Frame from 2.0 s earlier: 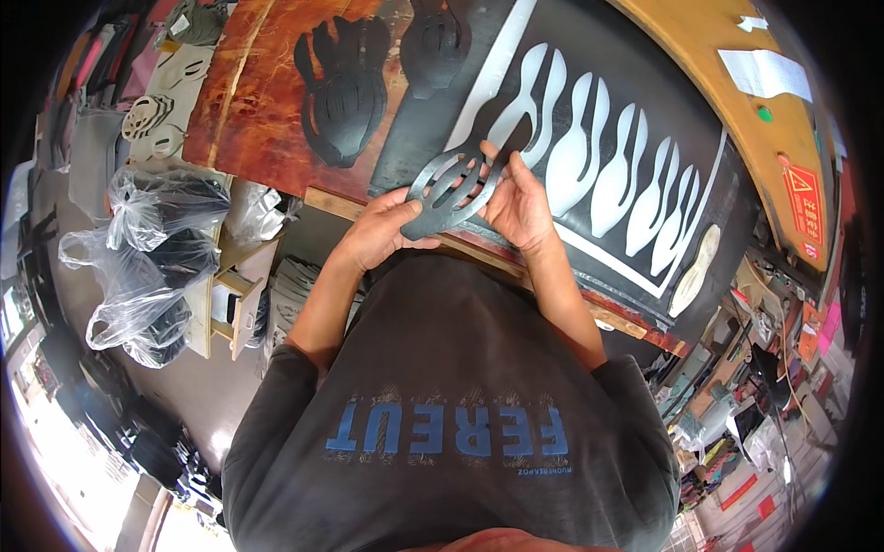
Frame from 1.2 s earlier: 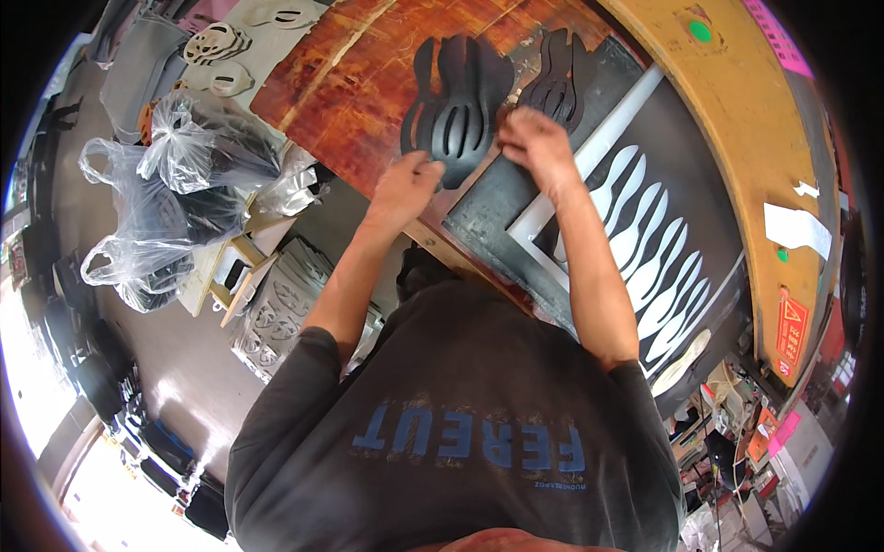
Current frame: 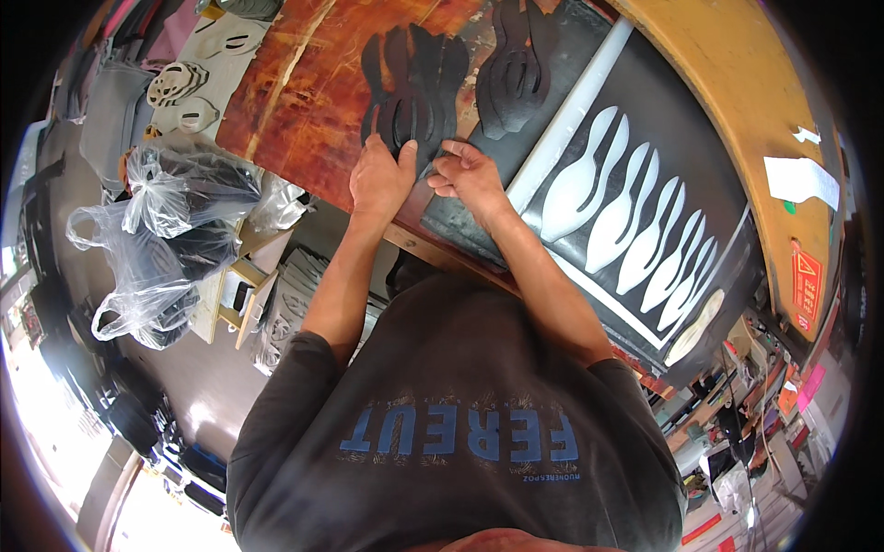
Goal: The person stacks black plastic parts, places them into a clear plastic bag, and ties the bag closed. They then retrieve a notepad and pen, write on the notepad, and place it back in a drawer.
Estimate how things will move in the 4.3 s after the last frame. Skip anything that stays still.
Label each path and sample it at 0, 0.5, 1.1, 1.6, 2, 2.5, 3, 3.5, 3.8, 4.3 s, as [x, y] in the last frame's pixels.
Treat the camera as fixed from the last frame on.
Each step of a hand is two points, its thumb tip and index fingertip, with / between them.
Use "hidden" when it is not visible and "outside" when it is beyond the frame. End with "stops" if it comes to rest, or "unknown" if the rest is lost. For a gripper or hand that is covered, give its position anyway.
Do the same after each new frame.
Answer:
small stack of black slotted parts: [512, 72] [512, 72] [512, 72] [521, 58] [518, 61] [506, 86] [444, 105] hidden hidden hidden
black slotted part: [403, 108] [411, 126] [420, 176] [519, 51] hidden hidden hidden hidden hidden hidden
left hand: [411, 145]/[376, 142] [393, 134]/[403, 129] [414, 185]/[418, 188] [520, 90]/[483, 76] [527, 98]/[483, 93] [506, 95]/[493, 92] [430, 106]/[422, 84] [513, 245]/[535, 216] [509, 232]/[539, 214] [475, 290]/[502, 272]
right hand: [439, 161]/[444, 147] [448, 144]/[441, 144] [441, 156]/[437, 140] [542, 77]/[556, 79] [522, 70]/[532, 81] [516, 78]/[523, 85] [457, 89]/[462, 73] [620, 298]/[644, 281] [627, 327]/[643, 315] [616, 374]/[621, 365]

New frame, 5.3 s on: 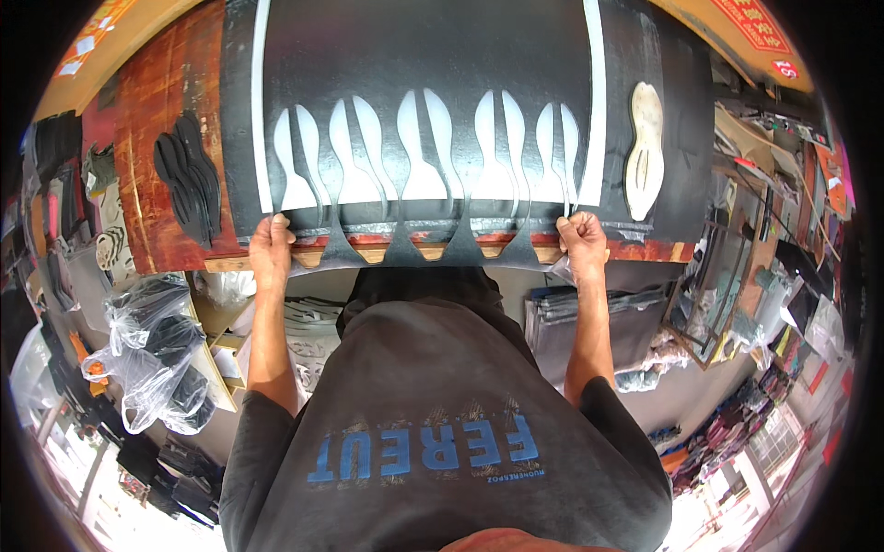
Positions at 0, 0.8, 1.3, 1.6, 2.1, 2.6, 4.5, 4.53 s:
cream sole-shaped cutting die: [644, 149] [644, 149] [644, 149] [644, 149] [644, 149] [644, 149] [300, 94] [300, 93]
thin black scrap strips: [680, 131] [680, 131] [680, 131] [680, 125] [711, 247] hidden hidden hidden
left hand: [279, 216]/[288, 227] [279, 250]/[280, 263] [260, 252]/[267, 253] [263, 247]/[272, 259] [262, 240]/[267, 252] [260, 235]/[267, 247] [290, 234]/[305, 236] [291, 233]/[306, 236]
right hand: [560, 220]/[571, 229] [571, 246]/[575, 247] [670, 144]/[686, 137] [675, 144]/[680, 142] [707, 249]/[701, 248] [657, 264]/[656, 264] [301, 84]/[347, 19] [301, 84]/[347, 19]

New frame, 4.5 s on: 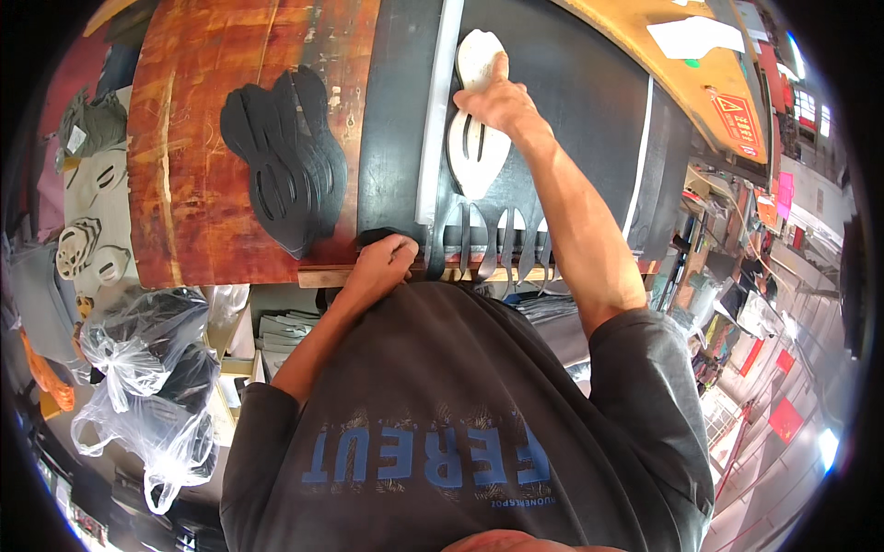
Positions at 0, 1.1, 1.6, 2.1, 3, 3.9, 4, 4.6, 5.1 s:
cream sole-shaped cutting die: [479, 115] outside outside outside outside [534, 95] [535, 102] [560, 101] [532, 67]
large black material sheet: [559, 117] [559, 117] [569, 48] [507, 30] [545, 60] [583, 118] stops
sliding red wooden press board: [407, 145] [402, 97] [431, 51] [374, 36] [408, 66] [386, 106] stops
left hand: [414, 247]/[413, 249] [405, 183]/[404, 180] [421, 59]/[414, 56] [429, 15]/[418, 15] [442, 71]/[439, 65] [509, 162]/[495, 151] [430, 146]/[429, 146] [239, 241]/[253, 252] [328, 186]/[333, 193]
right hand: [463, 101]/[510, 58] [534, 88]/[550, 78] [572, 79]/[573, 70] [619, 60]/[621, 52] [522, 73]/[538, 56] [540, 117]/[530, 84] [544, 122]/[528, 84] [536, 133]/[550, 100] [500, 121]/[514, 88]

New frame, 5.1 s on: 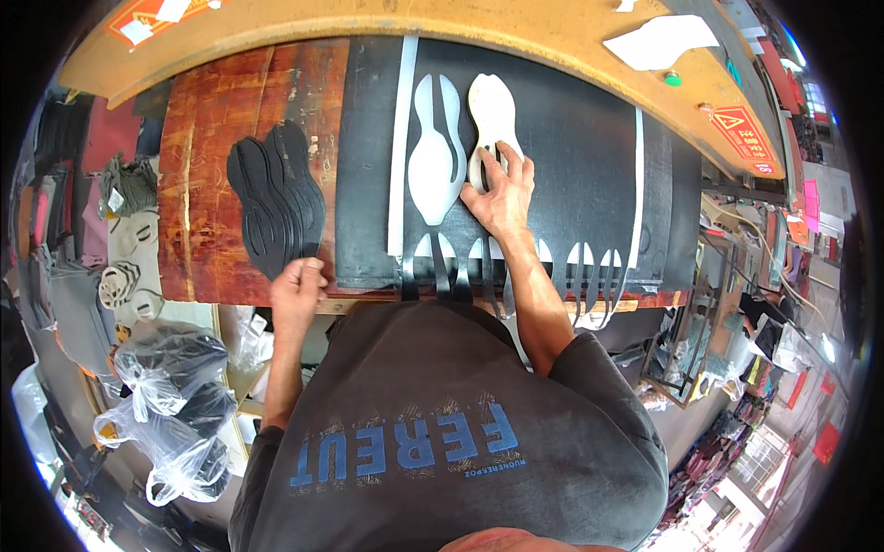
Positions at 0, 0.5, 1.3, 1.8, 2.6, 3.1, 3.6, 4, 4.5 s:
cream sole-shaped cutting die: [493, 128] [494, 75] hidden hidden [491, 89] [534, 153] [548, 146] [576, 170] [564, 191]
sliding red wooden press board: [407, 172] [441, 143] [456, 127] [444, 116] [392, 175] stops
black slotted part: hidden hidden hidden hidden hidden [521, 158] [295, 231] [275, 240] [262, 226]
left hand: [314, 261]/[321, 266] [402, 165]/[396, 156] [412, 90]/[404, 80] [414, 87]/[404, 83] [492, 180]/[488, 178] [539, 236]/[517, 200] [293, 274]/[312, 277] [264, 282]/[267, 271] [280, 305]/[284, 293]
right hand: [473, 188]/[483, 153] [554, 103]/[567, 94] [625, 99]/[644, 92] [547, 113]/[547, 112] [466, 135]/[485, 97] [543, 163]/[532, 130] [550, 158]/[549, 128] [548, 200]/[560, 169] [256, 213]/[253, 206]

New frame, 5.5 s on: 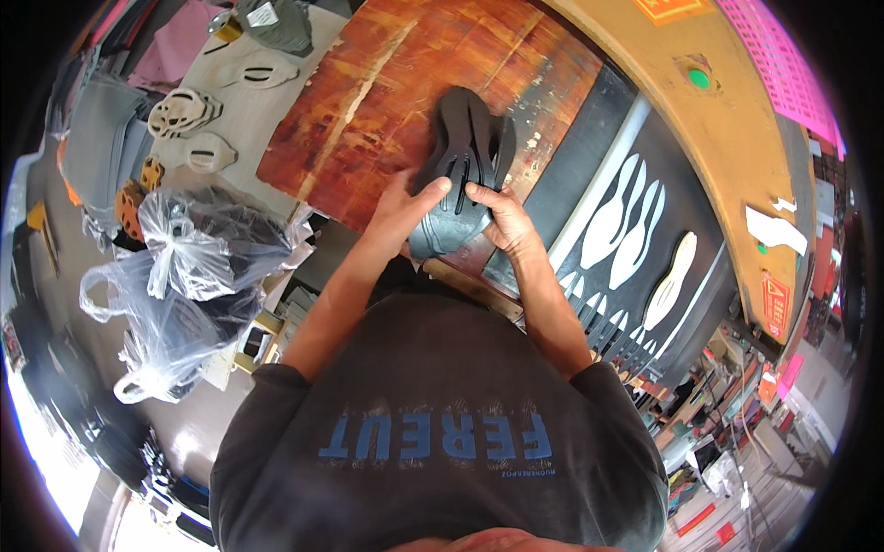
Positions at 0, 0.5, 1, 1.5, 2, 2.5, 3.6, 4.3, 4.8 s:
stack of black slotted parts: [460, 168] [467, 171] [470, 149] [470, 170] [479, 133] [490, 158] [464, 151] [464, 156] [417, 167]
left hand: [448, 189]/[440, 177] [430, 208]/[426, 161] [440, 208]/[436, 164] [440, 230]/[440, 194] [435, 136]/[443, 130] [441, 162]/[444, 119] [447, 158]/[450, 147] [462, 202]/[445, 136] [388, 133]/[415, 134]
right hand: [467, 187]/[462, 171] [554, 156]/[504, 144] [519, 178]/[494, 174] [453, 188]/[457, 180] [466, 190]/[462, 152] [486, 190]/[489, 148] [461, 181]/[467, 146] [450, 181]/[469, 134] [463, 111]/[436, 121]

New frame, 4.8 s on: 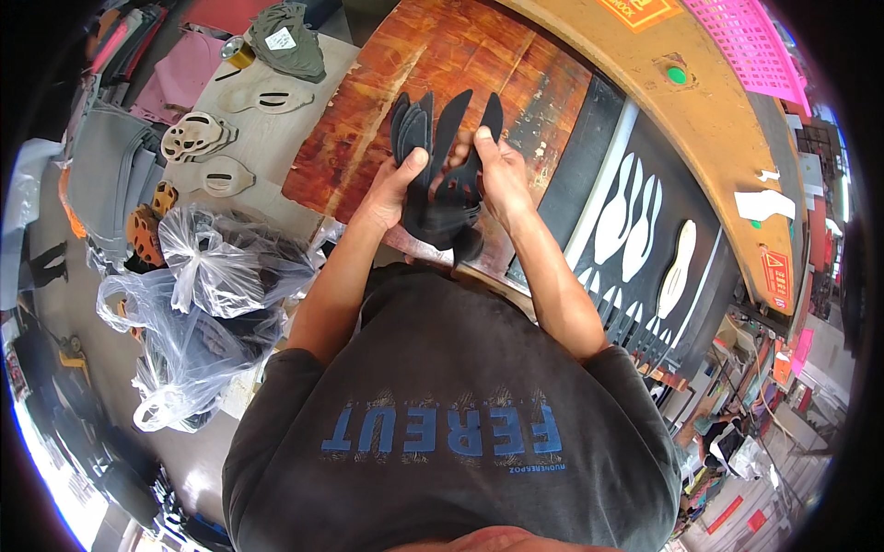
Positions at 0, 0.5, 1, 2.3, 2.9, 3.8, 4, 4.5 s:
stack of black slotted parts: [442, 177] [395, 211] [404, 152] [447, 193] [451, 198] [452, 194] [436, 166] [463, 169]
left hand: [414, 146]/[435, 149] [378, 147]/[404, 156] [366, 128]/[388, 130] [456, 247]/[455, 233] [395, 223]/[403, 190] [431, 209]/[413, 142] [422, 204]/[377, 141] [458, 190]/[436, 137]
right hand: [480, 124]/[455, 135] [442, 253]/[442, 170] [432, 192]/[431, 164] [464, 177]/[447, 178] [470, 191]/[477, 144] [449, 210]/[429, 179] [455, 189]/[447, 157] [446, 191]/[458, 134]

